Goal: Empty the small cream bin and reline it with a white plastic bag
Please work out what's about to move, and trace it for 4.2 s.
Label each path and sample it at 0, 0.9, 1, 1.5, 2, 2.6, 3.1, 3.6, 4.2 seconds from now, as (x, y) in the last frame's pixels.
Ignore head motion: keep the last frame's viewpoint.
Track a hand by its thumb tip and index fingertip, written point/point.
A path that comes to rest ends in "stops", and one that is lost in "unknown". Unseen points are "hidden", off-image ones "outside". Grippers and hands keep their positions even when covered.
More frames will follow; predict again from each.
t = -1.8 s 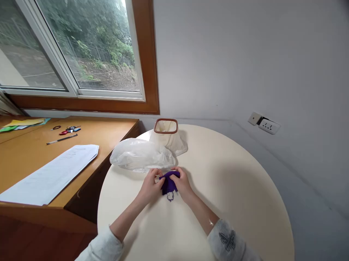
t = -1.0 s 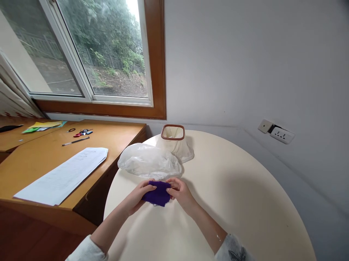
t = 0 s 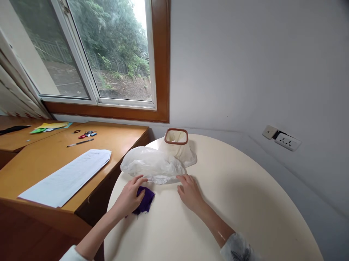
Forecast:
empty white plastic bag: (152, 164) (152, 164) (152, 164) (152, 164) (152, 164) (150, 164) (161, 157) (164, 163) (165, 163)
brown bin rim: (176, 136) (176, 136) (176, 136) (176, 136) (176, 136) (187, 138) (223, 172) (227, 177) (187, 209)
small cream bin: (177, 147) (177, 147) (177, 147) (177, 147) (177, 147) (185, 151) (218, 187) (221, 194) (222, 191)
white bin liner with rubbish: (181, 152) (181, 152) (181, 152) (181, 152) (181, 152) (185, 155) (216, 194) (220, 203) (219, 199)
left hand: (145, 189)/(149, 180) (195, 216)/(198, 192) (194, 217)/(198, 194) (193, 217)/(197, 195) (184, 192)/(185, 198) (173, 184)/(174, 181) (170, 177)/(172, 182) (163, 182)/(162, 188) (162, 186)/(169, 174)
right hand: (181, 186)/(176, 178) (216, 224)/(210, 200) (216, 223)/(210, 201) (214, 219)/(208, 199) (205, 170)/(200, 163) (192, 148)/(191, 149) (237, 193)/(232, 194) (240, 201)/(237, 202) (209, 244)/(211, 247)

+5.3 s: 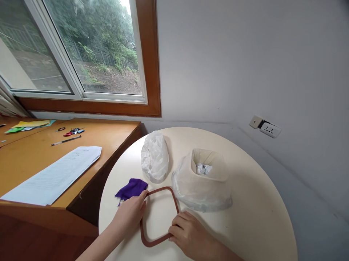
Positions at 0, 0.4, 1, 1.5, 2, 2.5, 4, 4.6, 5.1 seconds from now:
brown bin rim: (160, 216) (162, 214) (174, 211) (218, 218) (247, 208) (250, 210) stops
small cream bin: (207, 176) (207, 176) (203, 161) (209, 161) stops
white bin liner with rubbish: (203, 183) (203, 183) (195, 167) (199, 168) (199, 168) (199, 168) (204, 136) (203, 133) (198, 132)
left hand: (143, 200)/(147, 194) (144, 198)/(149, 192) (156, 192)/(161, 188) (196, 194)/(200, 189) (173, 187)/(177, 184) (173, 179)/(175, 182) (168, 115)/(164, 115) (165, 113)/(163, 115) (187, 97)/(190, 97)
right hand: (170, 239)/(174, 237) (202, 200)/(198, 194) (208, 171)/(207, 162) (232, 212)/(226, 192) (260, 203)/(253, 191) (233, 188)/(224, 183) (252, 119)/(251, 119) (249, 115)/(254, 116) (203, 107)/(207, 95)

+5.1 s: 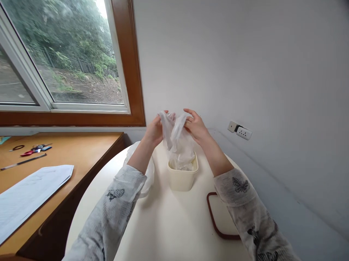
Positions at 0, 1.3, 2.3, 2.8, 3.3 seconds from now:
white bin liner with rubbish: (179, 144) (191, 150) (176, 160) (177, 161) (174, 164)
left hand: (165, 114)/(169, 113) (173, 159)/(174, 160) (176, 156)/(179, 151) (178, 165)/(176, 166) (177, 158)/(178, 149)
right hand: (180, 122)/(184, 110) (237, 124)/(230, 124) (191, 154)/(188, 155) (203, 132)/(197, 128) (207, 135)/(201, 130)

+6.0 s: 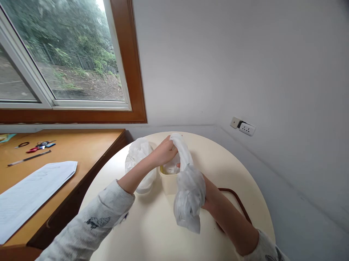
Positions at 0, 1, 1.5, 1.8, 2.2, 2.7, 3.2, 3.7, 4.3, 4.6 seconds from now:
white bin liner with rubbish: (182, 163) (179, 160) (177, 161) (171, 168) (170, 166) (172, 163) (173, 165) stops
left hand: (179, 147)/(183, 150) (180, 149)/(181, 153) (175, 140)/(176, 146) (179, 162)/(186, 160) (175, 144)/(181, 135) (173, 144)/(182, 138) (181, 153)/(182, 151) (172, 158)/(181, 155) (169, 143)/(175, 139) (173, 156)/(180, 146)
right hand: (186, 169)/(183, 172) (202, 167)/(201, 173) (209, 155)/(212, 159) (199, 133)/(197, 136) (192, 151)/(192, 153) (190, 158)/(191, 162) (185, 160)/(185, 161) (186, 164)/(182, 157) (187, 163)/(186, 159) (189, 165)/(186, 160)

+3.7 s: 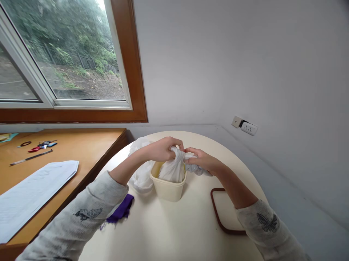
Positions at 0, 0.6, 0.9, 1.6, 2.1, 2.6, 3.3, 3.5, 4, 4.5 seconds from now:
left hand: (171, 156)/(180, 153) (169, 141)/(175, 137) (172, 154)/(179, 144) (169, 151)/(182, 137) (171, 150)/(171, 127) (178, 158)/(178, 130) (177, 160)/(180, 146) (177, 154)/(174, 146) (172, 143)/(171, 147) (173, 141)/(168, 146)
right hand: (185, 162)/(182, 155) (186, 161)/(185, 158) (188, 163)/(185, 158) (184, 168)/(176, 160) (183, 166)/(179, 161) (180, 156)/(180, 153) (185, 164)/(183, 163) (186, 164)/(186, 164) (184, 163)/(185, 163) (176, 163)/(176, 155)

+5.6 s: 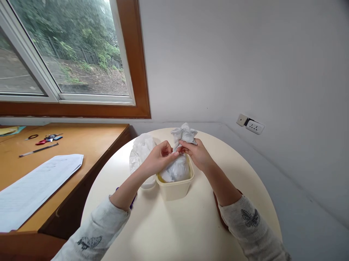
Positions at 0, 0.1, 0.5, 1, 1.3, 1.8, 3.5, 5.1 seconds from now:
small cream bin: (175, 183) (175, 183) (175, 183) (175, 183) (175, 183) (175, 183) (178, 163) (174, 172)
white bin liner with rubbish: (176, 165) (176, 165) (177, 164) (178, 161) (177, 161) (176, 159) hidden (208, 146)
right hand: (180, 141)/(180, 145) (179, 142)/(178, 146) (185, 136)/(184, 139) (189, 134)/(189, 135) (193, 133)/(190, 132) (180, 145)/(181, 147) unknown

